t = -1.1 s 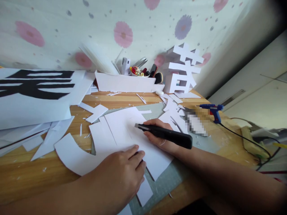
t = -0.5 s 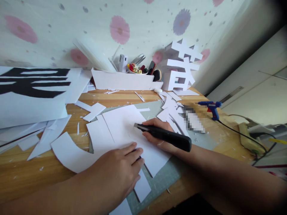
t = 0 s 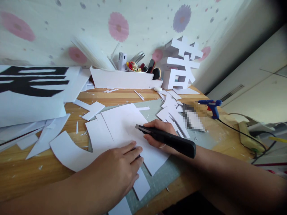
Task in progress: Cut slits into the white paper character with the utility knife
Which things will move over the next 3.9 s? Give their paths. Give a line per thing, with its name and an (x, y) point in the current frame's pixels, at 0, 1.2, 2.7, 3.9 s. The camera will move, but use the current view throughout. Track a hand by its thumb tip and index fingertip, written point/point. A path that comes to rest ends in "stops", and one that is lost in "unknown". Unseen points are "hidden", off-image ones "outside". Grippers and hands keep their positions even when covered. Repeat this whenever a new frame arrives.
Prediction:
black utility knife: (167, 139) (174, 158) hidden (167, 128)
left hand: (142, 169)/(143, 161) (140, 169)/(145, 159) (138, 168)/(144, 161) (142, 179)/(146, 163)
right hand: (144, 138)/(144, 129) (152, 152)/(149, 143) unknown

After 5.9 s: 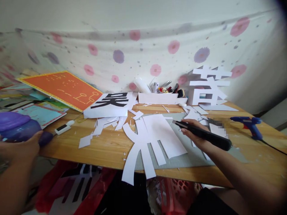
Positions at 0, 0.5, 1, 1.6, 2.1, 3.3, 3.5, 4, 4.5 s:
black utility knife: (204, 135) (199, 133) (191, 131) (184, 132) (183, 131) (187, 136) (188, 137) (191, 140) (195, 142)
purple lidded bottle: (49, 119) (34, 126) hidden hidden hidden hidden hidden hidden hidden
right hand: (181, 128)/(181, 122) (179, 128)/(178, 122) (175, 128)/(176, 123) (170, 128)/(170, 123) (170, 129)/(170, 124) (172, 134)/(172, 129) (173, 135)/(172, 130) (175, 137)/(173, 133) (177, 140)/(175, 135)

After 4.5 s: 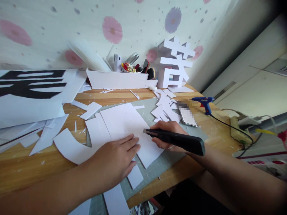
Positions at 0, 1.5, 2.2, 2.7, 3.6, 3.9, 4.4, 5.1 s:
black utility knife: (175, 139) (192, 156) (179, 125) (172, 124) (175, 124) (175, 124) (175, 122) (173, 125)
left hand: (135, 159)/(140, 147) (135, 157)/(140, 146) (137, 162)/(144, 153) (138, 164)/(145, 155) stops
right hand: (153, 141)/(150, 134) (163, 154)/(161, 149) (163, 133)/(159, 129) (153, 131)/(158, 134) (153, 134)/(158, 135) (154, 134)/(160, 135) (156, 131)/(161, 132) (151, 132)/(157, 134)

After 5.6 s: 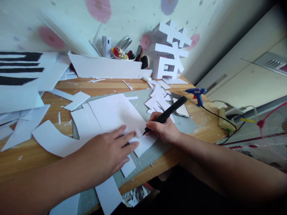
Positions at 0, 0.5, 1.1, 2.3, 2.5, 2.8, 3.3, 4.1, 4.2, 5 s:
black utility knife: (166, 114) (166, 114) (167, 111) (156, 114) (153, 114) (152, 113) (151, 116) stops
right hand: (144, 124)/(150, 125) (144, 126)/(150, 126) (147, 122)/(153, 124) (137, 112)/(142, 106) (134, 113)/(140, 108) (133, 113)/(137, 109) (134, 116)/(134, 110) stops

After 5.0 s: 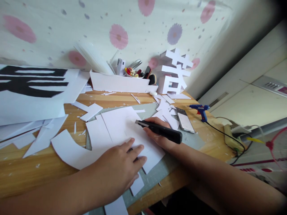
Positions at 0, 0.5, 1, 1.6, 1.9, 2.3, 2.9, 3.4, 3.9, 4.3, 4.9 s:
black utility knife: (160, 130) (158, 131) (159, 133) (166, 140) (171, 146) (178, 154) (186, 165) (191, 174) (183, 139) (160, 133) (158, 135)
left hand: (141, 174)/(144, 161) (141, 176)/(145, 160) (138, 191)/(143, 159) (137, 192)/(144, 160) (133, 190)/(144, 159) (131, 190)/(144, 159) (133, 190)/(144, 159) (134, 190)/(144, 158) (134, 192)/(141, 159) (139, 194)/(139, 162) (142, 188)/(140, 163)
right hand: (144, 129)/(145, 123) (143, 132)/(142, 126) (145, 133)/(144, 130) (150, 139)/(150, 137) (154, 144)/(154, 143) (160, 150)/(159, 149) (164, 159)/(164, 158) (167, 163)/(167, 163) (159, 136)/(159, 128) (143, 133)/(143, 124) (141, 135)/(142, 127)

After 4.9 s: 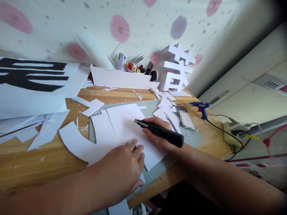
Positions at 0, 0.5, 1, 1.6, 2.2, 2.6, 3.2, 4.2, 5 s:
black utility knife: (160, 131) (159, 133) (159, 136) (165, 142) (170, 151) (179, 161) (189, 174) (163, 104) (154, 106)
flat white paper character cutout: (117, 141) (116, 141) (117, 140) (117, 141) (117, 141) (117, 141) (117, 141) (118, 137) (115, 133)
left hand: (144, 181)/(141, 158) (144, 180)/(142, 159) (134, 179)/(143, 155) (138, 180)/(144, 154) (132, 180)/(143, 153) (133, 178)/(144, 152) (139, 178)/(144, 151) (140, 192)/(148, 152) (136, 167)/(139, 141)
right hand: (143, 131)/(144, 123) (142, 132)/(143, 124) (144, 133)/(143, 128) (148, 140)/(147, 135) (153, 148)/(152, 144) (158, 154)/(157, 151) (165, 165)/(165, 164) (151, 106)/(153, 109) (142, 107)/(146, 111)

